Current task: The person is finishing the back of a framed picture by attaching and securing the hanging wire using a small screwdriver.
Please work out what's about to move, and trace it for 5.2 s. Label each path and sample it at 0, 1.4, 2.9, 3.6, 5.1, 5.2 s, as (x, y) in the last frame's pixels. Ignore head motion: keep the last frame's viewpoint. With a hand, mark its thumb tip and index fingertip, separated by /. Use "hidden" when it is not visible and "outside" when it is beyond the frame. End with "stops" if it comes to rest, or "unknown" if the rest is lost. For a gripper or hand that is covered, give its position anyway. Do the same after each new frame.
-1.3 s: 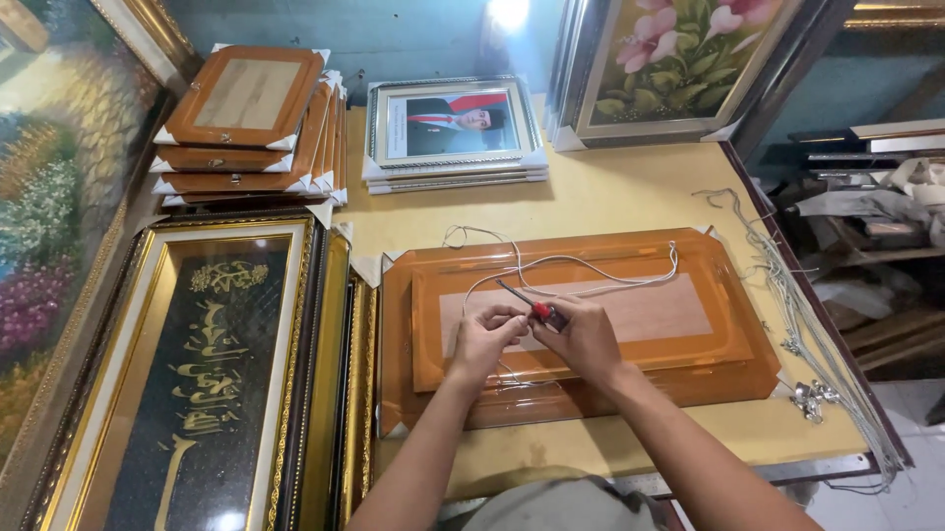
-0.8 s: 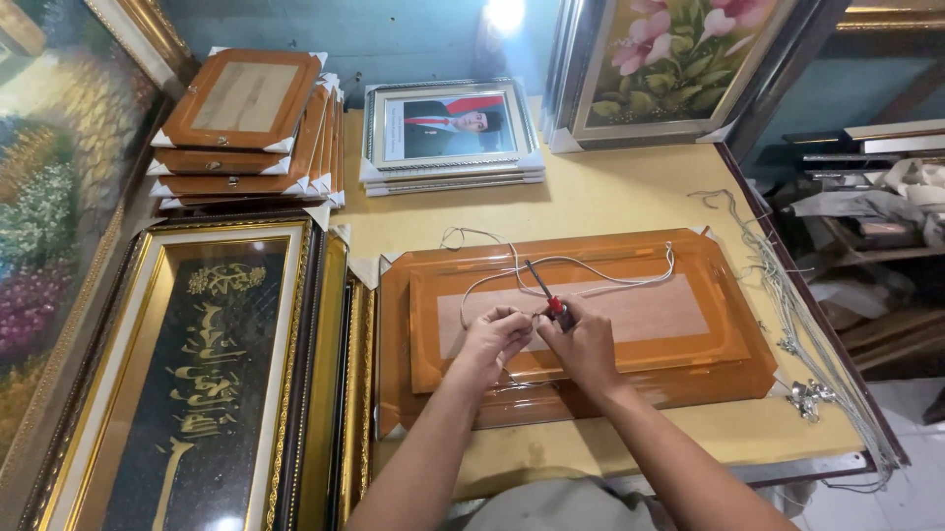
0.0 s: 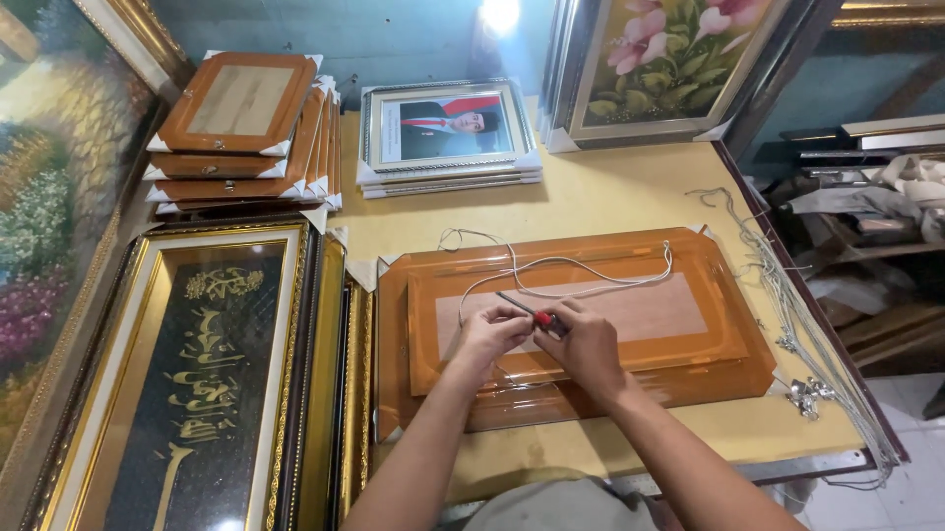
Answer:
red-handled screwdriver: (540, 317) (586, 295) (552, 284) (549, 283) (562, 284) (555, 288)
left hand: (535, 324)/(529, 314) (516, 336)/(513, 321) (540, 320)/(538, 306) (535, 317)/(538, 308) (528, 313)/(533, 313) (524, 315)/(528, 315)
right hand: (533, 331)/(538, 319) (590, 320)/(590, 313) (543, 309)/(551, 311) (539, 309)/(548, 318) (538, 309)/(539, 312) (535, 312)/(536, 315)

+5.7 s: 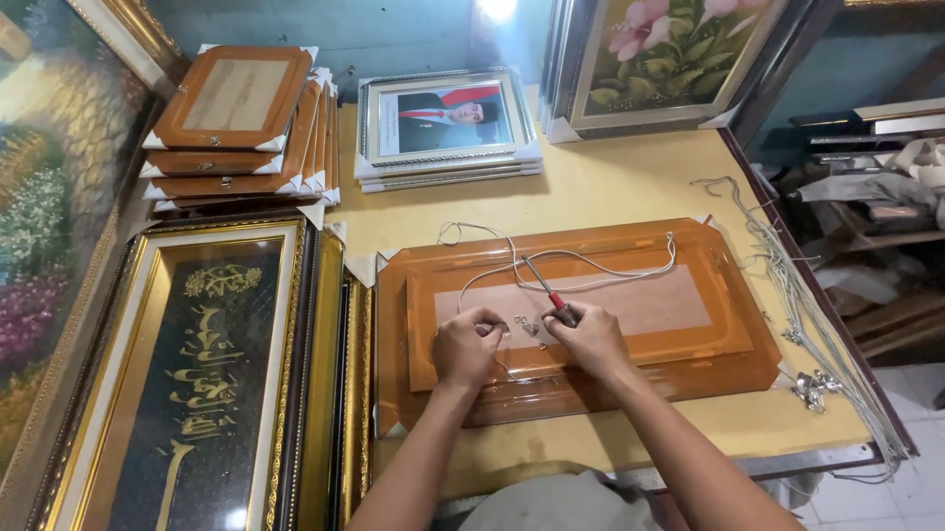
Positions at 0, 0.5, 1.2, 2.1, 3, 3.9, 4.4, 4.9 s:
red-handled screwdriver: (554, 298) (538, 320) (549, 285) (561, 280) (540, 296) (686, 330) (879, 378) (884, 362)
left hand: (501, 330)/(504, 324) (492, 327)/(488, 319) (503, 319)/(504, 314) (518, 315)/(520, 306) (519, 315)/(522, 318) (601, 356)/(604, 341) (689, 346)/(687, 335) (731, 327)/(727, 317)
right hand: (546, 322)/(546, 314) (544, 344)/(548, 342) (523, 317)/(524, 302) (525, 312)/(537, 298) (526, 321)/(528, 317) (671, 342)/(670, 350) (867, 381)/(853, 386) (876, 377)/(863, 387)

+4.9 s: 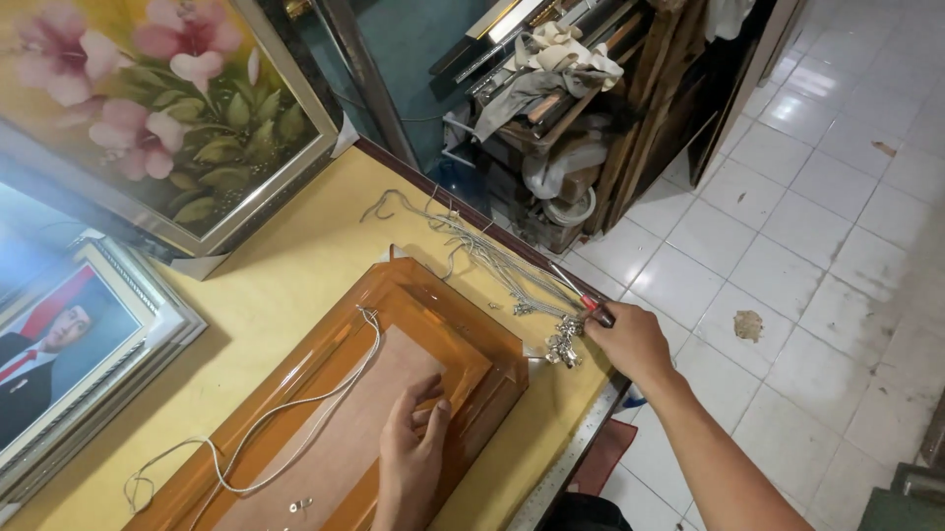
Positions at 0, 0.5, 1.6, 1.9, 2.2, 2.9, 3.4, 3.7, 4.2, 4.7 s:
red-handled screwdriver: (588, 301) (475, 351) outside outside outside outside outside outside outside outside
left hand: (443, 402)/(442, 382) (334, 508)/(336, 479) outside outside outside outside outside outside outside outside
right hand: (590, 323)/(591, 332) (471, 374)/(480, 362) outside/(268, 523) outside/(265, 527) outside outside outside outside outside outside

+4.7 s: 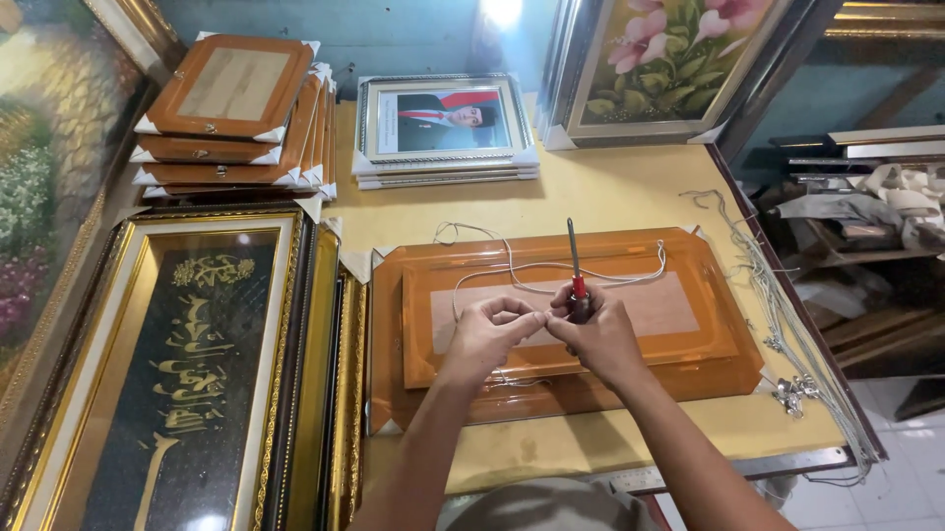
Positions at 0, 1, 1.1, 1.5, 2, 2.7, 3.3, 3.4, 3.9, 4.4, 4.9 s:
red-handled screwdriver: (579, 285) (561, 297) (563, 292) (567, 289) (581, 289) (574, 297) (591, 311) (611, 314) (801, 345) (848, 377) (790, 315)
small metal ring hanger: (546, 314) (541, 314) (541, 311) (541, 307) (548, 304) (547, 314) (557, 322) (581, 329) hidden hidden hidden
left hand: (542, 321)/(535, 319) (531, 321)/(532, 303) (534, 318)/(537, 308) (533, 313)/(537, 309) (544, 313)/(541, 303) (542, 311)/(549, 309) (539, 323)/(544, 321) (542, 328)/(548, 323) (631, 327)/(632, 328) (723, 313)/(722, 317) (642, 306)/(642, 308)
right hand: (547, 320)/(554, 306) (548, 318)/(551, 318) (550, 315)/(553, 315) (543, 311)/(548, 313) (555, 298)/(554, 316) (552, 310)/(555, 307) (567, 318)/(564, 329) (589, 324)/(586, 325) (779, 344)/(773, 348) (838, 380)/(829, 381) (778, 318)/(766, 322)

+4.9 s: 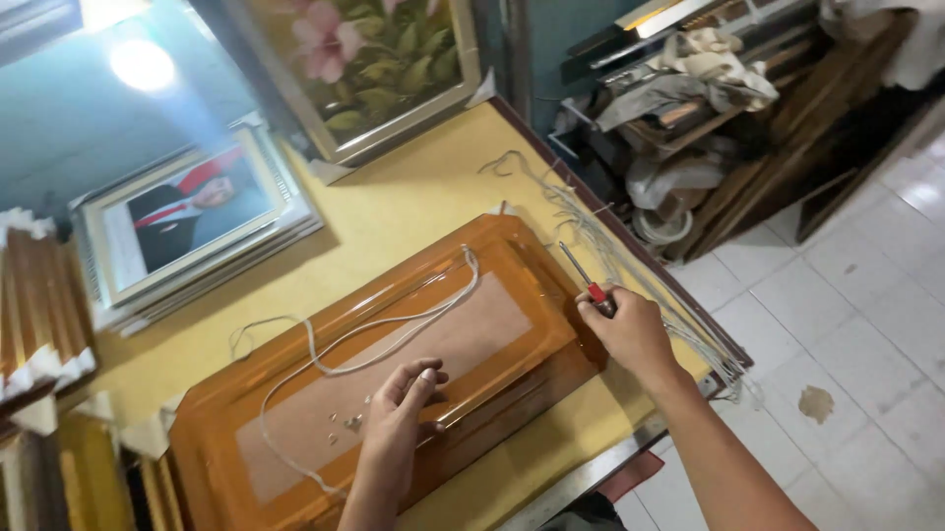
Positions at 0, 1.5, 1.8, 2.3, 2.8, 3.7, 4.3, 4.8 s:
red-handled screwdriver: (595, 292) (293, 415) (291, 419) (303, 416) (303, 426) (294, 440) (302, 437) (419, 401)
small metal ring hanger: hidden hidden hidden (279, 467) (280, 478) (283, 481) (288, 476) (406, 422)
left hand: (429, 374)/(440, 365) (256, 484)/(258, 470) (259, 478)/(258, 466) (265, 483)/(268, 464) (261, 493)/(261, 469) (272, 488)/(236, 494) (273, 498)/(237, 483) (377, 461)/(355, 432)
right hand: (583, 303)/(579, 307) (320, 433)/(317, 420) (316, 440)/(314, 427) (284, 456)/(291, 438) (289, 479)/(292, 451) (285, 482)/(282, 467) (298, 469)/(313, 460) (405, 426)/(418, 420)

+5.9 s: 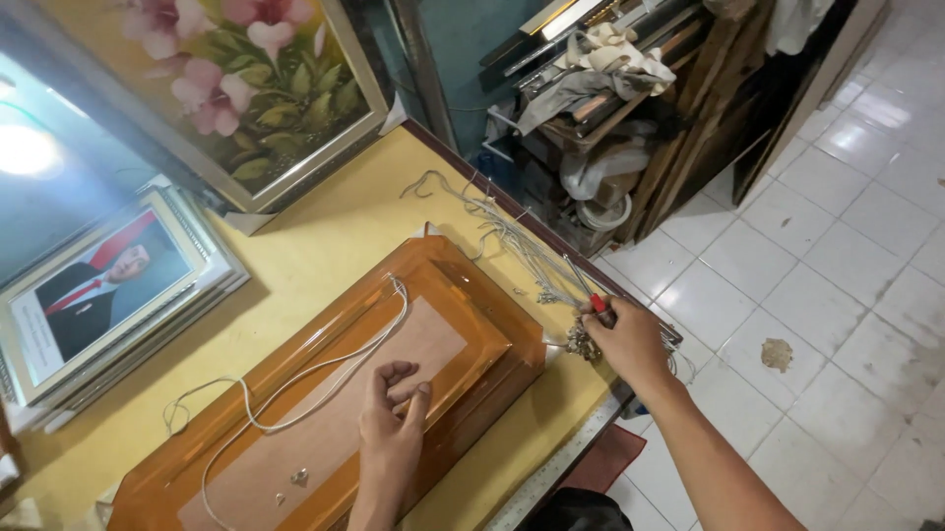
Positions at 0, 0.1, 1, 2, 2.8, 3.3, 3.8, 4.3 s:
red-handled screwdriver: (596, 302) (568, 306) (270, 491) (274, 479) (245, 493) (224, 510) (226, 489) (216, 499)
small metal ring hanger: hidden hidden hidden hidden outside outside (232, 523) outside
left hand: (425, 384)/(416, 371) (406, 399)/(401, 389) outside (279, 463)/(290, 473) outside outside/(216, 525) (258, 506)/(244, 493) (234, 523)/(218, 512)
right hand: (587, 319)/(583, 317) (556, 320)/(558, 321) (284, 507)/(289, 494) (264, 518)/(270, 502) outside/(234, 507) outside/(212, 527) outside/(220, 496) outside/(201, 507)

